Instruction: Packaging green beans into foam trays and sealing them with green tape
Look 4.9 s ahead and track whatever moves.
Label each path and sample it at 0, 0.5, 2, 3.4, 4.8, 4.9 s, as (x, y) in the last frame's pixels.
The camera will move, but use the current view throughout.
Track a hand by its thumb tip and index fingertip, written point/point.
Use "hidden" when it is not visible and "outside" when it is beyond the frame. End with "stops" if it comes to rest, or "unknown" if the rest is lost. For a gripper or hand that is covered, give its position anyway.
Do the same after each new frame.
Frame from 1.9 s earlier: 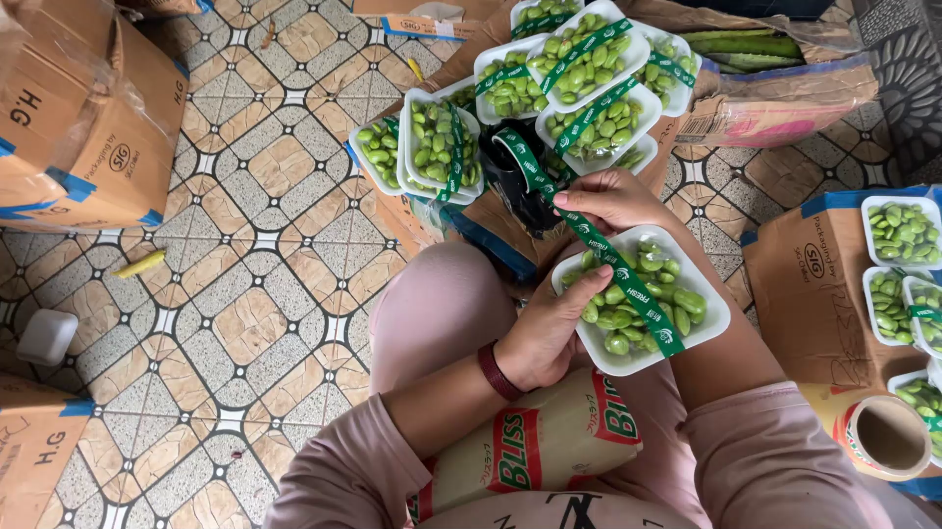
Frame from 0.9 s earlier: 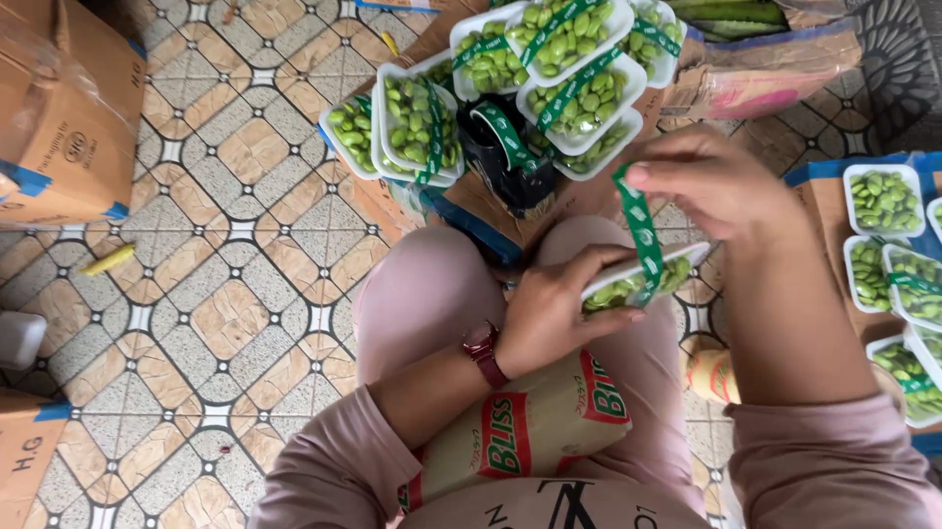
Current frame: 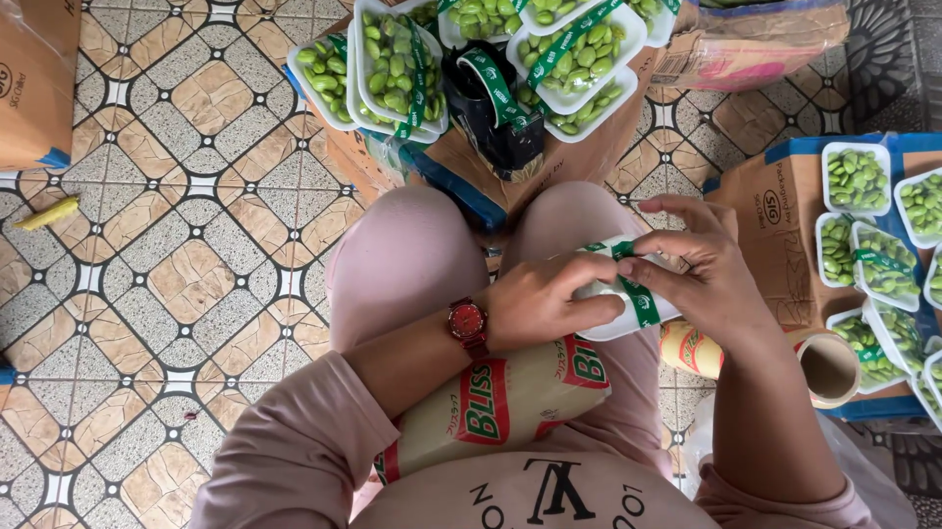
foam tray of green beans: (626, 289) (629, 297) outside outside stops
foam tray of green beans: (855, 178) (855, 178) (855, 178) (858, 166) (585, 233) (579, 222)
left hand: (605, 307)/(610, 272) (605, 301)/(624, 298) (595, 286)/(603, 258) (614, 253)/(615, 248) (560, 215)/(573, 211) (558, 201)/(573, 203)
right hand: (627, 267)/(626, 263) (619, 277)/(675, 217) outside (855, 163)/(888, 154) (565, 196)/(566, 160) (555, 118)/(551, 103)

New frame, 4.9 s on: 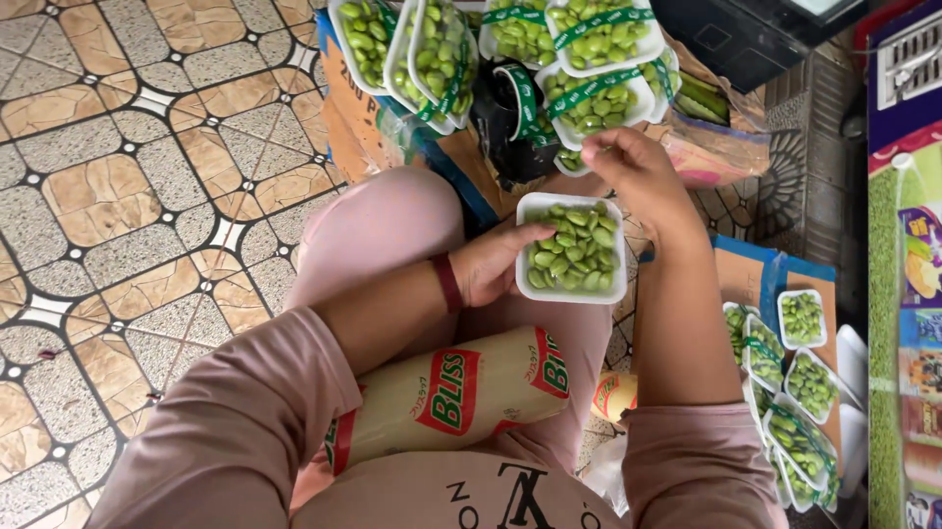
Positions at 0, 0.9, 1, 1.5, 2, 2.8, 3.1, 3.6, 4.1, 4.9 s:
foam tray of green beans: (571, 248) (564, 221) (567, 222) (564, 221) (554, 225) (569, 238) (572, 242) (571, 236) (567, 230) (547, 255)
black dispenser with green tape: (515, 121) (512, 118) (515, 116) (525, 105) (523, 101) (518, 130) (524, 128) (522, 124) (514, 119) (523, 136)
left hand: (564, 223)/(567, 232) (514, 174)/(543, 202) (511, 175)/(544, 203) (504, 175)/(545, 206) (525, 178)/(515, 145) (557, 170)/(570, 169) (556, 175)/(571, 186) (561, 174)/(573, 189) (538, 176)/(562, 191) (521, 210)/(539, 225)
right hand: (584, 153)/(581, 141) (561, 138)/(563, 152) (569, 145)/(571, 161) (596, 198)/(592, 214) (615, 173)/(611, 185) (633, 146)/(619, 163) (634, 186)/(629, 201) (633, 181)/(627, 189) (671, 216)/(665, 218) (633, 276)/(618, 288)

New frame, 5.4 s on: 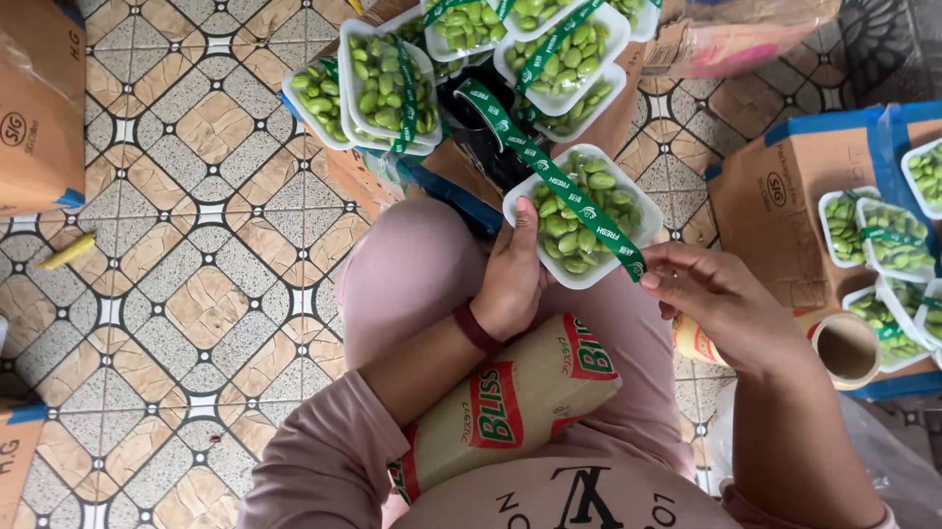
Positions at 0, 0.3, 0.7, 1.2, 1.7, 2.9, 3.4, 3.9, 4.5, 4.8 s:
foam tray of green beans: (581, 215) (578, 214) (580, 214) (585, 210) (582, 214) (597, 202) (624, 255) (626, 260) (608, 244) (657, 254)
left hand: (522, 204)/(545, 190) (519, 208)/(539, 190) (520, 209)/(540, 192) (520, 206)/(538, 201) (524, 206)/(537, 204) (569, 185)/(563, 179) (597, 233)/(591, 209) (602, 250)/(595, 220) (607, 280)/(600, 211) (620, 301)/(619, 239)
right hand: (644, 283)/(630, 272) (645, 276)/(633, 273) (653, 261)/(642, 275) (653, 248)/(642, 251) (624, 245)/(624, 253) (529, 148)/(538, 121) (583, 143)/(570, 117) (538, 156)/(545, 166) (605, 130)/(601, 131) (753, 188)/(733, 187)

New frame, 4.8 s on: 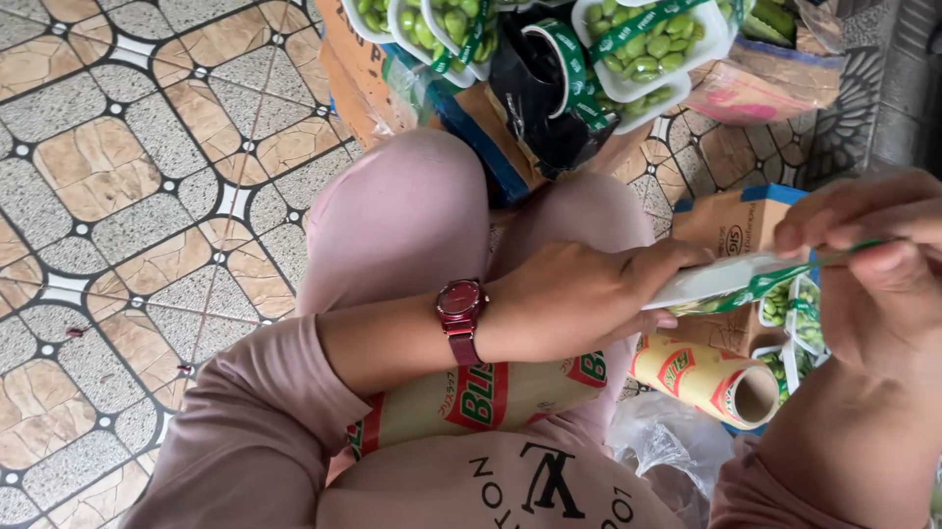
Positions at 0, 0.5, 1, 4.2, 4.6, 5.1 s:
foam tray of green beans: (729, 284) (688, 357) (661, 376) (806, 241) stops
foam tray of green beans: hidden (875, 346) (875, 346) (831, 348) outside (889, 408)
left hand: (664, 317)/(697, 256) (636, 328)/(651, 347) (648, 362)/(659, 383) (383, 255)/(399, 242) (488, 300)/(503, 276) (571, 310)/(570, 321)
right hand: (883, 254)/(840, 243) (681, 328)/(668, 321) (640, 332)/(635, 287) (829, 329)/(858, 352) outside (782, 294)/(803, 283)

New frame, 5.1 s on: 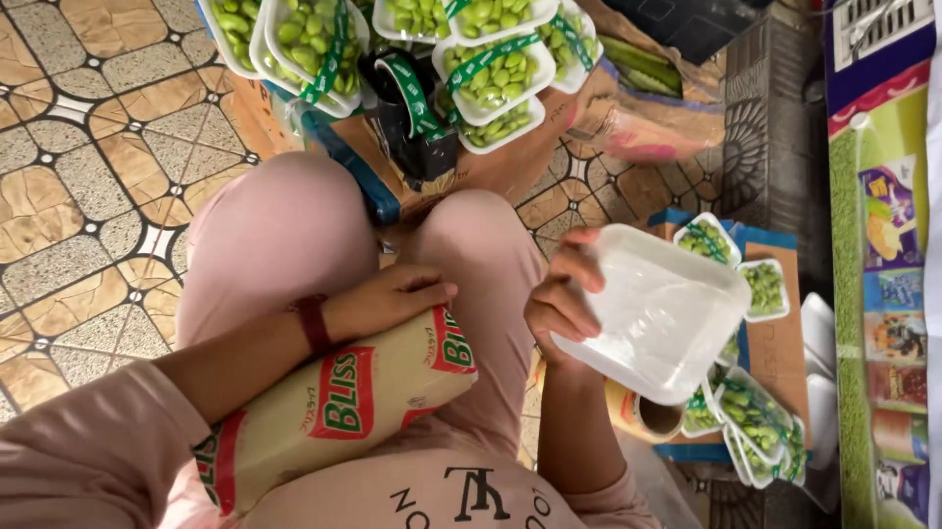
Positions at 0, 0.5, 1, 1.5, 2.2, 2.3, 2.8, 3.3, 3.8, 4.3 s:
foam tray of green beans: (652, 312) (619, 324) (542, 300) (488, 264) (440, 269) (439, 289) (437, 298) (447, 297) (464, 225) (451, 232)
left hand: (452, 290)/(456, 304) (482, 294)/(488, 287) (442, 252)/(446, 245) (464, 350)/(461, 228) (415, 220)/(426, 221) (428, 242)/(435, 234) (429, 249)/(435, 231) (426, 234)/(439, 221) (418, 230)/(435, 209) (448, 227)/(446, 219)
right hand: (598, 246)/(599, 228) (580, 270)/(574, 250) (547, 272)/(471, 242) (534, 243)/(503, 237) (498, 254)/(491, 241) (505, 254)/(488, 239) (494, 251)/(479, 235) (494, 243)/(484, 241) (502, 276)/(508, 264) (482, 253)/(487, 249)

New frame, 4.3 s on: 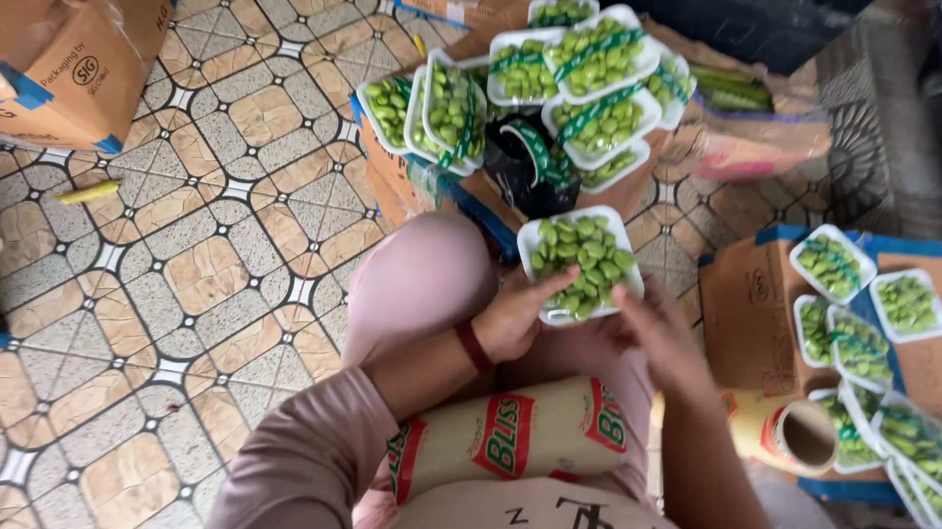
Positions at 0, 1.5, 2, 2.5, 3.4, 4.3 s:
foam tray of green beans: (580, 264) (574, 249) (573, 245) (571, 251) (578, 265) (584, 266)
left hand: (583, 260)/(572, 253) (562, 229)/(570, 246) (557, 235)/(566, 233) (558, 232)/(560, 252) (568, 249)/(564, 274) (578, 251)/(585, 273)
right hand: (614, 282)/(611, 278) (593, 201)/(592, 221) (645, 323)/(645, 342) (615, 316)/(615, 326) (640, 241)/(627, 225) (580, 229)/(577, 232)

